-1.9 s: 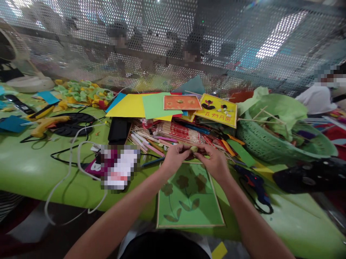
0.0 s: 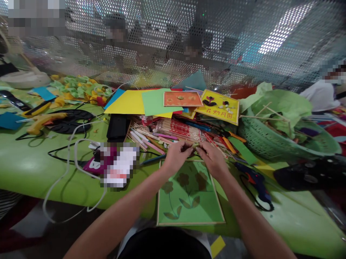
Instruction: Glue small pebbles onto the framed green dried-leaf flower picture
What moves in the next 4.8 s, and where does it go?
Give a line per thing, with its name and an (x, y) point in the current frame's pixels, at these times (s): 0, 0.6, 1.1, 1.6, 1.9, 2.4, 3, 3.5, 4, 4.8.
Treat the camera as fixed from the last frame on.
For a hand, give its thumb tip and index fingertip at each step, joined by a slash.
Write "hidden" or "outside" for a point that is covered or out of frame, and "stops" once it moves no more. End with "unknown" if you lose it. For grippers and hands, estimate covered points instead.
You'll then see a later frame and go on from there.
pale green pebble: (195, 146) (194, 148) (197, 147) (187, 142) (188, 143) (190, 144) (192, 146) stops
blue hot glue gun: (255, 180) (255, 180) (255, 180) (255, 180) (257, 178) (258, 178) (284, 185) (250, 159) (225, 154) (222, 156)
left hand: (195, 149)/(194, 149) (192, 151)/(194, 150) (193, 150)/(195, 148) (186, 142)/(186, 146) (187, 140)/(185, 147) (189, 143)/(191, 143) (191, 150)/(193, 138) (195, 152)/(195, 143) (197, 151)/(195, 142) (198, 153)/(198, 144)
right hand: (197, 148)/(199, 154) (198, 148)/(195, 147) (205, 145)/(201, 146) (257, 172)/(258, 169) (254, 180)/(263, 180) (256, 182)/(267, 179) (283, 192)/(281, 192) (253, 168)/(243, 160) (225, 160)/(218, 161) (219, 162)/(218, 169)

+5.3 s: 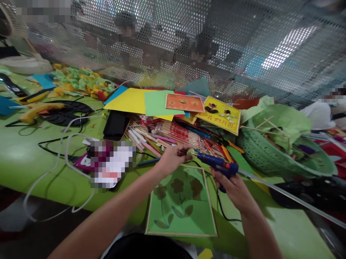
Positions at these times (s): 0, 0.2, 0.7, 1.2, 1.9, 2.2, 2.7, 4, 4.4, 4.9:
blue hot glue gun: (221, 165) (221, 165) (222, 165) (220, 168) (223, 165) (222, 165) (221, 165) (243, 166) stops
left hand: (197, 159)/(196, 150) (197, 159)/(196, 150) (198, 160)/(197, 150) (197, 161)/(196, 150) (197, 159)/(196, 150) (198, 159)/(196, 150) (198, 160)/(196, 150) (193, 161)/(194, 159) (191, 170)/(192, 168) (190, 171)/(190, 170)
right hand: (215, 171)/(215, 180) (216, 170)/(215, 179) (217, 170)/(215, 178) (215, 172)/(215, 181) (216, 171)/(215, 179) (217, 171)/(215, 178) (215, 172)/(214, 179) (240, 170)/(229, 173) (241, 170)/(230, 173) (242, 171)/(232, 174)

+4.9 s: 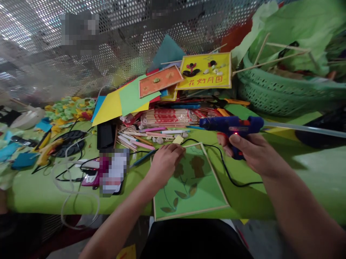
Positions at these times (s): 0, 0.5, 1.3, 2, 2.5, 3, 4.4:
blue hot glue gun: (234, 128) (235, 129) (238, 127) (245, 124) (258, 124) outside (274, 154)
left hand: (184, 154)/(185, 152) (184, 155)/(185, 153) (176, 151)/(179, 145) (181, 164)/(185, 152) (167, 156)/(172, 146) (138, 156)/(145, 150) (145, 167)/(150, 162)
right hand: (229, 137)/(223, 142) (230, 137)/(224, 144) (233, 136)/(225, 141) (242, 131)/(230, 140) (265, 128)/(243, 138) (323, 158)/(320, 160) (281, 155)/(295, 166)

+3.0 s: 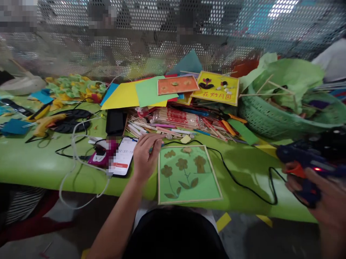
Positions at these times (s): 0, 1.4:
blue hot glue gun: (311, 165) (260, 164)
left hand: (161, 141)/(166, 138) (162, 153)/(166, 150)
right hand: (297, 166)/(294, 168) (266, 164)/(274, 175)

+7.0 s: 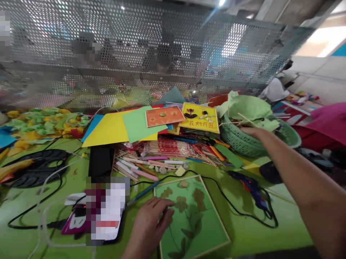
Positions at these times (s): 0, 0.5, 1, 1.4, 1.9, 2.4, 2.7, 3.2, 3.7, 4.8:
pale pink marker: hidden hidden hidden hidden (228, 120) (178, 144) (175, 155) (182, 151) (194, 138) (198, 141)

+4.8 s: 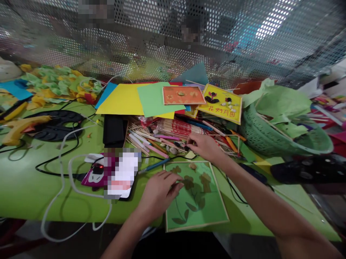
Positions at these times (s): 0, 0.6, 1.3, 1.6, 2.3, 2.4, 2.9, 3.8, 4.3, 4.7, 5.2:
dark pinkish pebble: (187, 148) (199, 141) (205, 146) (208, 147) (206, 152) (208, 151) (203, 153) stops
left hand: (180, 183)/(182, 183) (179, 175)/(182, 173) (207, 146)/(202, 142) (212, 149)/(207, 143) (207, 151)/(202, 147) (208, 152)/(202, 148) stops
right hand: (189, 144)/(189, 145) (201, 139)/(204, 138) (208, 146)/(213, 147) (213, 147)/(217, 149) (212, 152)/(210, 150) (210, 154)/(208, 148) (208, 155)/(205, 157) (205, 156)/(202, 156) (206, 154)/(203, 152) (205, 155)/(201, 156) (207, 155)/(203, 154)

